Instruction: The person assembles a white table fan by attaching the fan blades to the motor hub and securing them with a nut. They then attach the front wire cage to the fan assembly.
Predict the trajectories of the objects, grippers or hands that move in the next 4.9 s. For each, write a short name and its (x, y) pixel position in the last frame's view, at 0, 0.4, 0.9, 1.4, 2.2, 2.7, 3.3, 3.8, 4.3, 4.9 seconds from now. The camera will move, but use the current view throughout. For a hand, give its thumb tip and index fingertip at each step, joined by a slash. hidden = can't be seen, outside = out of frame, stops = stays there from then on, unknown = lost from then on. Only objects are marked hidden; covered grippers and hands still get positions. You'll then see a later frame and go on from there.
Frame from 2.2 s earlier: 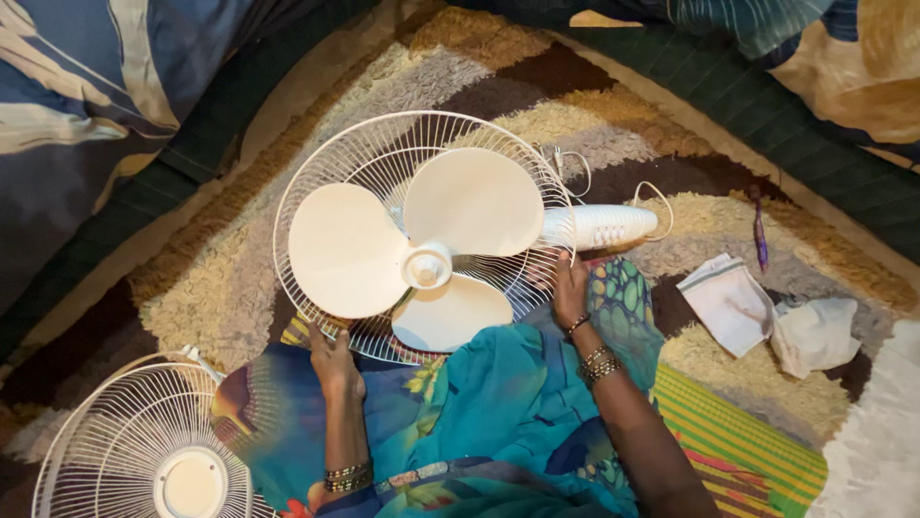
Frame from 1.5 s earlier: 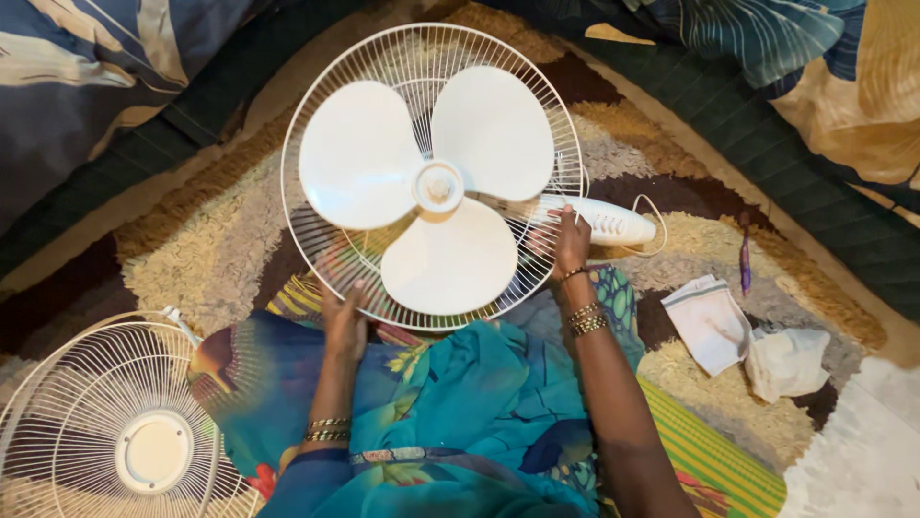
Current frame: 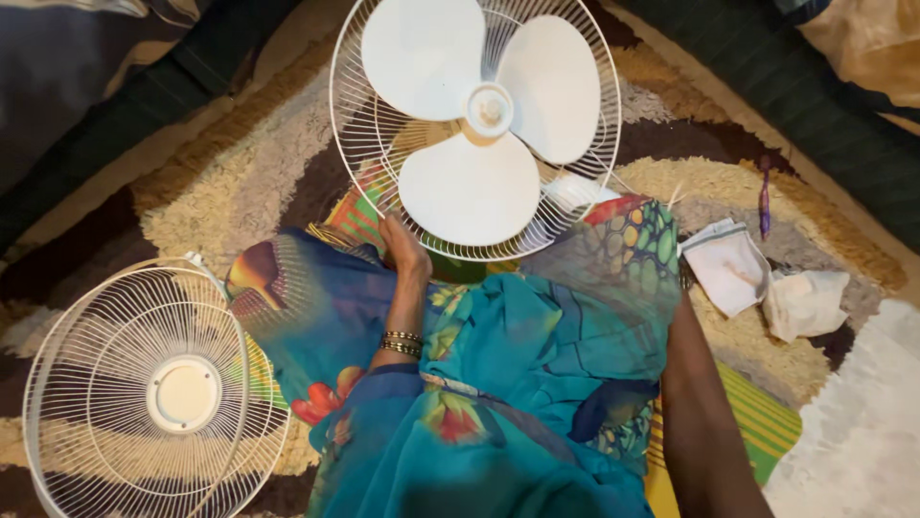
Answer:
small white blade nut: (490, 109) (495, 128) (501, 115) (505, 100) (504, 103) (502, 103) (501, 104) (499, 104) (506, 107) (506, 107)
left hand: (386, 207)/(399, 212) (378, 216)/(389, 209) (410, 217)/(405, 200) (411, 217)/(403, 203) (415, 211)/(416, 197) (415, 212)/(420, 201) (413, 217)/(422, 211) (412, 213)/(416, 202) stops
right hand: (611, 241)/(617, 215) (642, 251)/(642, 239) (674, 153)/(674, 140) (497, 124)/(509, 93) (494, 121)/(507, 95) (492, 120)/(506, 97) (502, 118)/(502, 94) (500, 128)/(492, 108) (498, 196)/(456, 209) (528, 155)/(528, 143)

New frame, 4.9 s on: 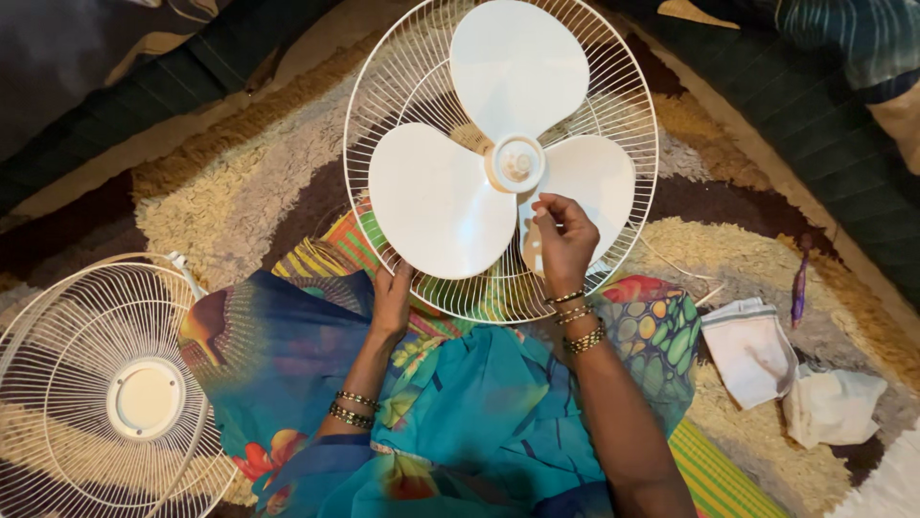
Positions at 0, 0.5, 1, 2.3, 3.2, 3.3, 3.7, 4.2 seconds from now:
left hand: (407, 257)/(414, 244) (406, 259)/(415, 243) (422, 275)/(416, 242) (427, 219)/(390, 181) (420, 200)/(404, 177) (421, 201)/(405, 175) (421, 201)/(399, 173) (424, 207)/(412, 177)
right hand: (540, 210)/(541, 197) (506, 180)/(529, 150) (517, 168)/(521, 142) (499, 168)/(514, 143) (500, 174)/(512, 149) (501, 175)/(511, 149) (496, 169)/(535, 157) (491, 162)/(527, 173)

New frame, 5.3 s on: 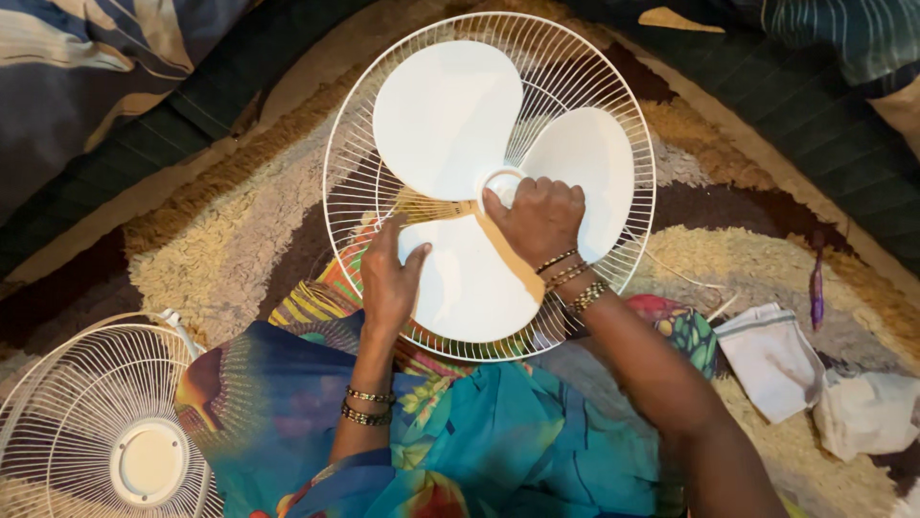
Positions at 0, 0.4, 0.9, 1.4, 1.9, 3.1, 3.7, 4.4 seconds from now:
left hand: (429, 245)/(404, 214) (436, 249)/(417, 228) (433, 248)/(420, 225) (431, 250)/(419, 226) (448, 260)/(417, 241) stops
right hand: (487, 195)/(525, 208) (487, 186)/(521, 204) (492, 187)/(520, 198) (486, 201)/(518, 200) (501, 220)/(499, 185) (482, 206)/(509, 186) (481, 172)/(509, 199) (492, 209)/(517, 195)

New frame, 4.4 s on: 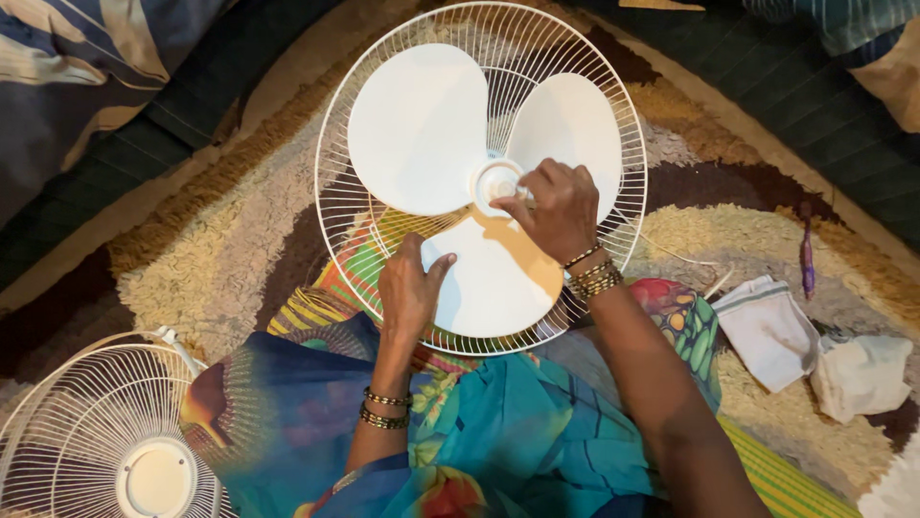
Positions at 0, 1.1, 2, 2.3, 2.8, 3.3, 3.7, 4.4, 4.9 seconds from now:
right hand: (497, 204)/(521, 189) (502, 203)/(521, 178) (505, 203)/(519, 178) (504, 203)/(518, 177) (494, 206)/(512, 172) stops

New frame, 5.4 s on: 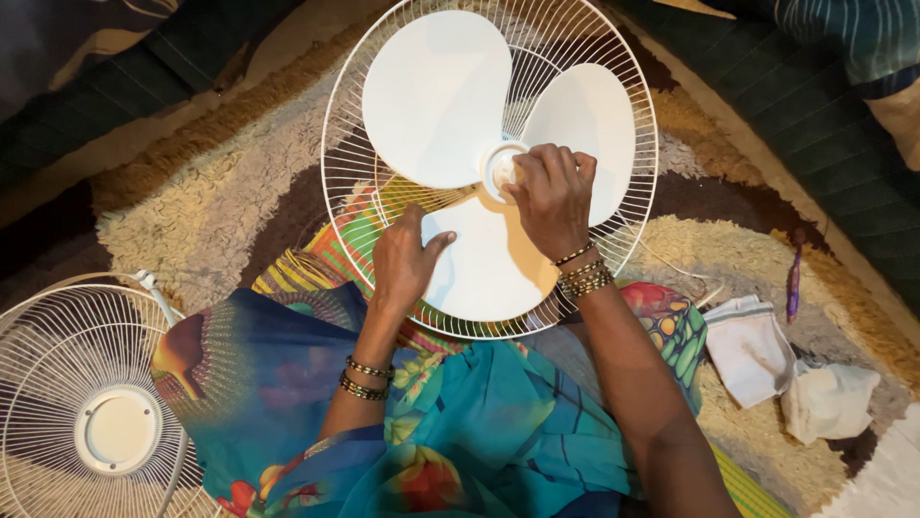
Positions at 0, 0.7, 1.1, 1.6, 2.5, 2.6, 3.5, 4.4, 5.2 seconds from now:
small white blade nut: (507, 173) (511, 174) (509, 175) (520, 180) (564, 175) (563, 176) hidden hidden hidden
right hand: (504, 186)/(520, 159) (507, 188)/(518, 157) (503, 191)/(517, 161) (512, 188)/(525, 160) (539, 168)/(546, 159) (537, 169)/(546, 161) (531, 173)/(543, 186) (536, 174)/(548, 186) (526, 175)/(541, 181)

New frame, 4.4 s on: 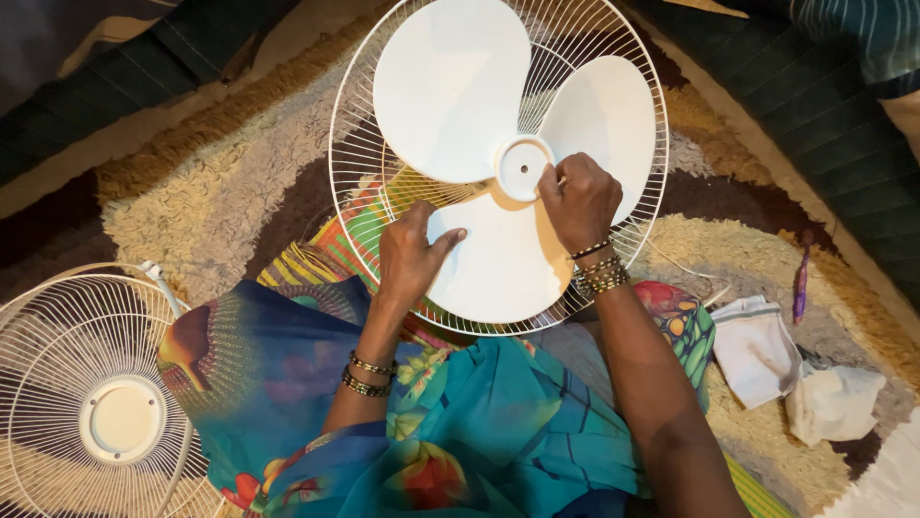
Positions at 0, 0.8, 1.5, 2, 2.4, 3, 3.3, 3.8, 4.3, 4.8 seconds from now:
white three-blade fan propeller: (523, 168) (519, 169) (516, 172) (526, 172) (597, 154) (413, 263) (174, 304) outside outside outside
small white blade nut: hidden hidden hidden hidden hidden hidden (347, 309) (351, 338) (277, 411) (217, 464)
left hand: (463, 235)/(436, 216) (460, 233)/(432, 216) (460, 235)/(433, 217) (461, 233)/(437, 216) (380, 222)/(369, 214) (368, 340)/(382, 330) (184, 432)/(188, 411) (45, 499)/(39, 484) (145, 489)/(172, 457) (203, 448)/(227, 422)
right hand: (548, 168)/(560, 180) (538, 168)/(553, 175) (485, 197)/(518, 132) (496, 196)/(529, 130) (550, 163)/(605, 107) (433, 233)/(465, 171) (287, 328)/(280, 251) (307, 327)/(294, 301) (274, 421)/(228, 390) (226, 510)/(172, 464)

